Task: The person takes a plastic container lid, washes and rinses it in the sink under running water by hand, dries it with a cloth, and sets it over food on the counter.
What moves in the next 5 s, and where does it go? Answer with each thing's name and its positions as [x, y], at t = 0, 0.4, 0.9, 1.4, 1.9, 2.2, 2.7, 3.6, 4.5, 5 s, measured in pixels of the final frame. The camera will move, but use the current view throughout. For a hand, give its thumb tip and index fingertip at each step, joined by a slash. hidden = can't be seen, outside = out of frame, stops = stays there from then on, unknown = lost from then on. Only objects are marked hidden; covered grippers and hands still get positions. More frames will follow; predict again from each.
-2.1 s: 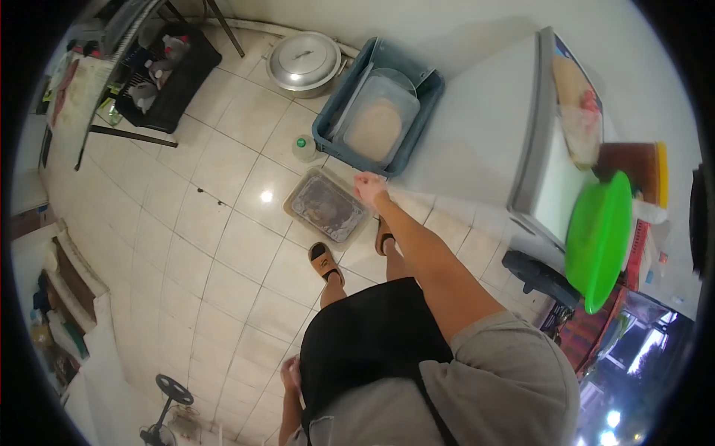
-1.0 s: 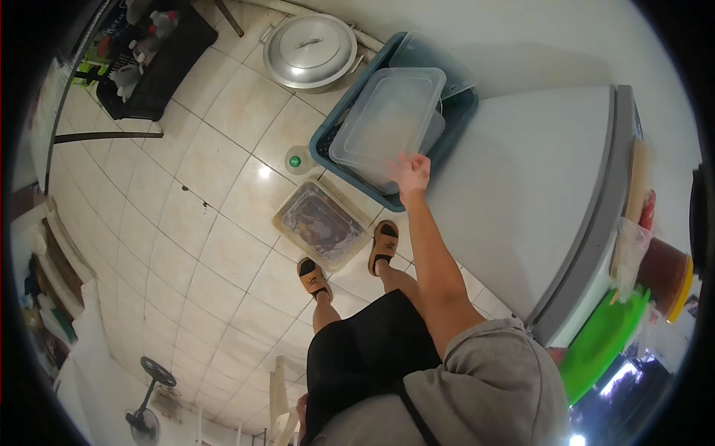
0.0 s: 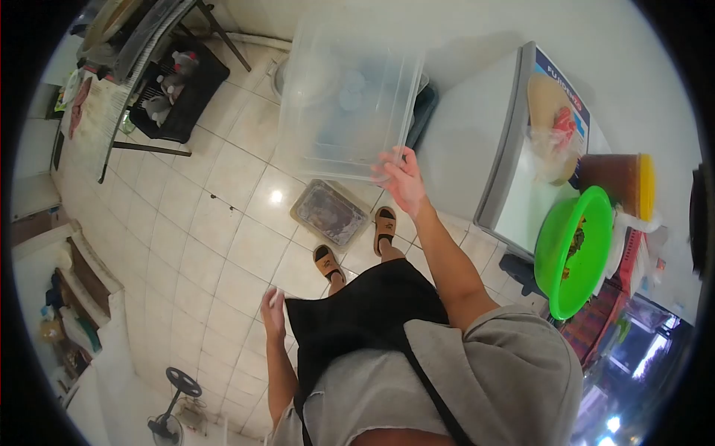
clear rectangular plastic lid: [352, 98] [326, 81] [305, 115] [310, 208] [348, 221] [372, 231] [293, 235] [366, 236] [378, 240] [322, 181]
left hand: [280, 294]/[275, 289] [303, 207]/[289, 177] [261, 260]/[248, 229] [233, 310]/[232, 277] [268, 322]/[255, 283] [240, 283]/[232, 245] [150, 297]/[194, 254] [312, 379]/[314, 324] [307, 419]/[300, 363] [242, 352]/[237, 299]
right hand: [389, 166]/[395, 151] [358, 220]/[373, 187] [521, 127]/[536, 86] [517, 155]/[497, 107] [497, 262]/[488, 229] [521, 313]/[513, 272] [418, 310]/[411, 290] [375, 388]/[375, 382] [435, 311]/[495, 241] [419, 380]/[422, 331]

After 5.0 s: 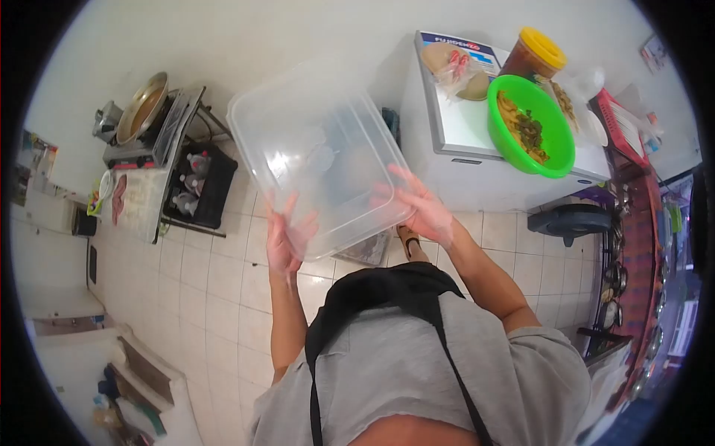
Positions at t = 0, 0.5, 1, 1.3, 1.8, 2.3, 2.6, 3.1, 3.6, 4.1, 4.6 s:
clear rectangular plastic lid: [318, 162] [321, 244] [359, 150] [352, 158] [332, 163] [332, 163] hidden hidden hidden hidden hidden
left hand: [274, 214]/[272, 192] [277, 266]/[290, 257] [372, 366]/[369, 369] [403, 370]/[401, 375] [377, 375]/[378, 376] [215, 376]/[219, 377] [182, 352]/[186, 354] [165, 361]/[170, 364] [92, 310]/[94, 311] [93, 302]/[95, 304] [67, 258]/[69, 259]
right hand: [399, 195]/[388, 172] [365, 243]/[351, 234] [361, 160]/[362, 161] [346, 157]/[344, 150] [326, 254]/[320, 249] [292, 273]/[291, 269] [201, 276]/[203, 278] [115, 291]/[118, 290] [125, 251]/[128, 251] [78, 252]/[80, 250] [80, 233]/[83, 231]

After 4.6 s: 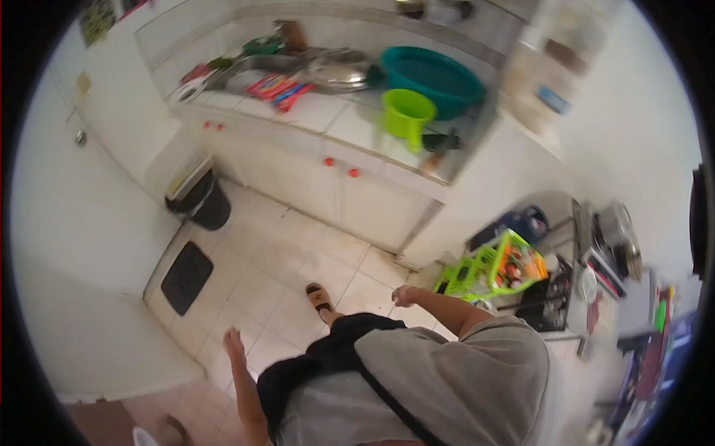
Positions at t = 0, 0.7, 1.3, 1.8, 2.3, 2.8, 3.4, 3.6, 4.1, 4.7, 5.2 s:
clear rectangular plastic lid: [179, 163] [179, 163] [184, 167] [167, 166] [180, 102] [239, 81] [245, 74] [247, 73] [246, 82] [250, 91] [258, 86]
left hand: [233, 326]/[240, 331] [160, 201]/[161, 203] [161, 185]/[158, 187] [139, 182]/[141, 186] [143, 98]/[138, 104] [208, 62]/[209, 61] [219, 62]/[221, 63] [222, 62]/[224, 63] [226, 62]/[227, 62] [231, 58]/[233, 60] [236, 49]/[239, 54]
right hand: [399, 304]/[394, 298] [244, 196]/[247, 197] [215, 170]/[219, 172] [206, 92]/[208, 93] [278, 40]/[281, 48] [276, 41]/[284, 46] [234, 39]/[236, 41] [234, 41]/[236, 42] [236, 25]/[235, 25] [264, 77]/[272, 72] [229, 61]/[236, 55]

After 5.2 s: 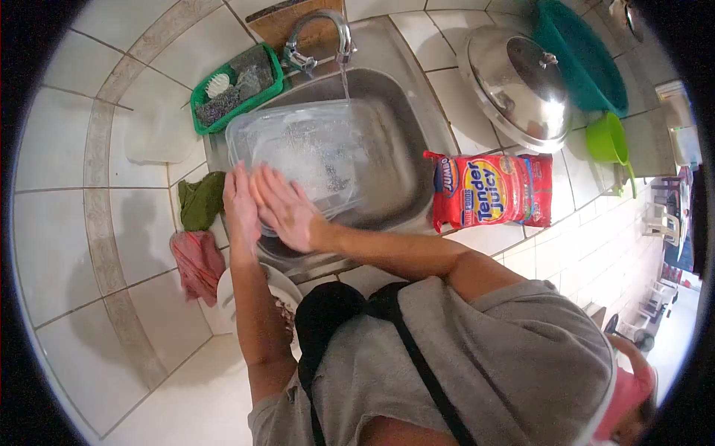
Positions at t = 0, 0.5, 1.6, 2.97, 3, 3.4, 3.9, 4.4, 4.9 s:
clear rectangular plastic lid: [299, 158] [292, 175] [302, 171] [370, 130] [368, 128] [312, 162] [286, 201] [296, 183] [345, 126]
left hand: [238, 167]/[242, 163] [250, 189]/[239, 175] [238, 206]/[225, 191] [350, 126]/[310, 101] [331, 132]/[290, 112] [237, 206]/[240, 196] [224, 239]/[228, 230] [226, 238]/[229, 230] [289, 128]/[250, 137]
right hand: [272, 210]/[265, 180] [214, 119]/[208, 111] [314, 73]/[322, 61] [450, 87]/[444, 74] [450, 85]/[445, 74] [356, 92]/[368, 73] [280, 144]/[290, 114] [332, 113]/[342, 82] [420, 81]/[411, 66]

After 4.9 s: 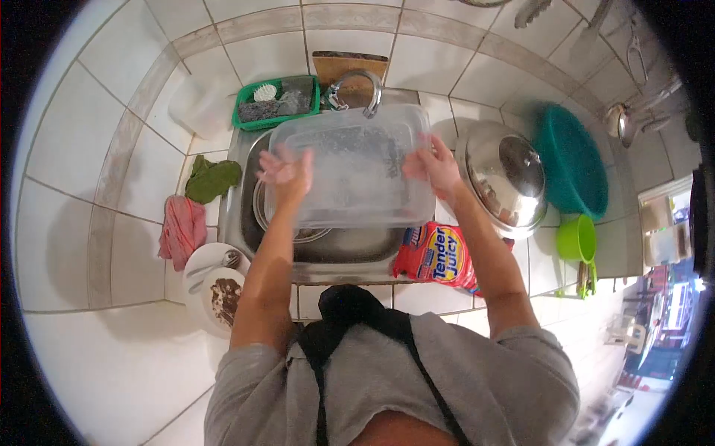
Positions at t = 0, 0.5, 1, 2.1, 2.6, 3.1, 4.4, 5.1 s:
clear rectangular plastic lid: [351, 167] [344, 175] [332, 173] [301, 208] [343, 170] [355, 176] [369, 157] [348, 163]
left hand: [309, 153]/[275, 147] [417, 209]/[418, 175] [256, 183]/[255, 178] [211, 219]/[212, 200] [267, 192]/[273, 188] [271, 192]/[283, 185] [326, 166]/[294, 163] [273, 163]/[259, 159]
right hand: [419, 151]/[417, 138] [424, 165]/[426, 151] [409, 159]/[407, 152] [391, 167]/[380, 165] [429, 157]/[426, 147] [294, 161]/[304, 129] [452, 141]/[441, 140] [430, 145]/[425, 147]

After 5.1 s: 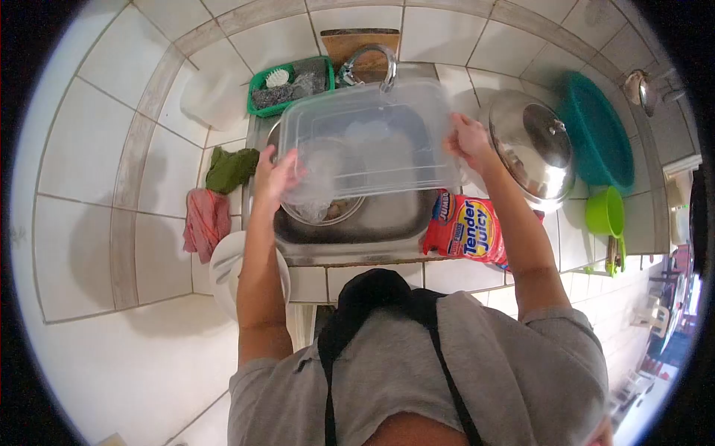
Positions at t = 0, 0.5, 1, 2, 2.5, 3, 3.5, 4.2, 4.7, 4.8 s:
clear rectangular plastic lid: [369, 139] [352, 158] [342, 147] [484, 110] [509, 156] [425, 149] [377, 149] [325, 146] [373, 137] [395, 132]
left hand: [292, 146]/[277, 143] [269, 173]/[279, 168] [255, 180]/[263, 173] [384, 102]/[409, 127] [380, 109]/[417, 135] [328, 160]/[337, 142] [301, 173]/[297, 162] [253, 190]/[249, 181] [304, 173]/[304, 171] [325, 171]/[325, 170]
right hand: [452, 116]/[446, 118] [327, 115]/[335, 93] [407, 110]/[410, 104] [579, 114]/[572, 99] [595, 213]/[599, 191] [522, 158]/[520, 156] [343, 129]/[358, 97] [319, 207]/[305, 169] [453, 105]/[452, 85] [471, 101]/[468, 86]

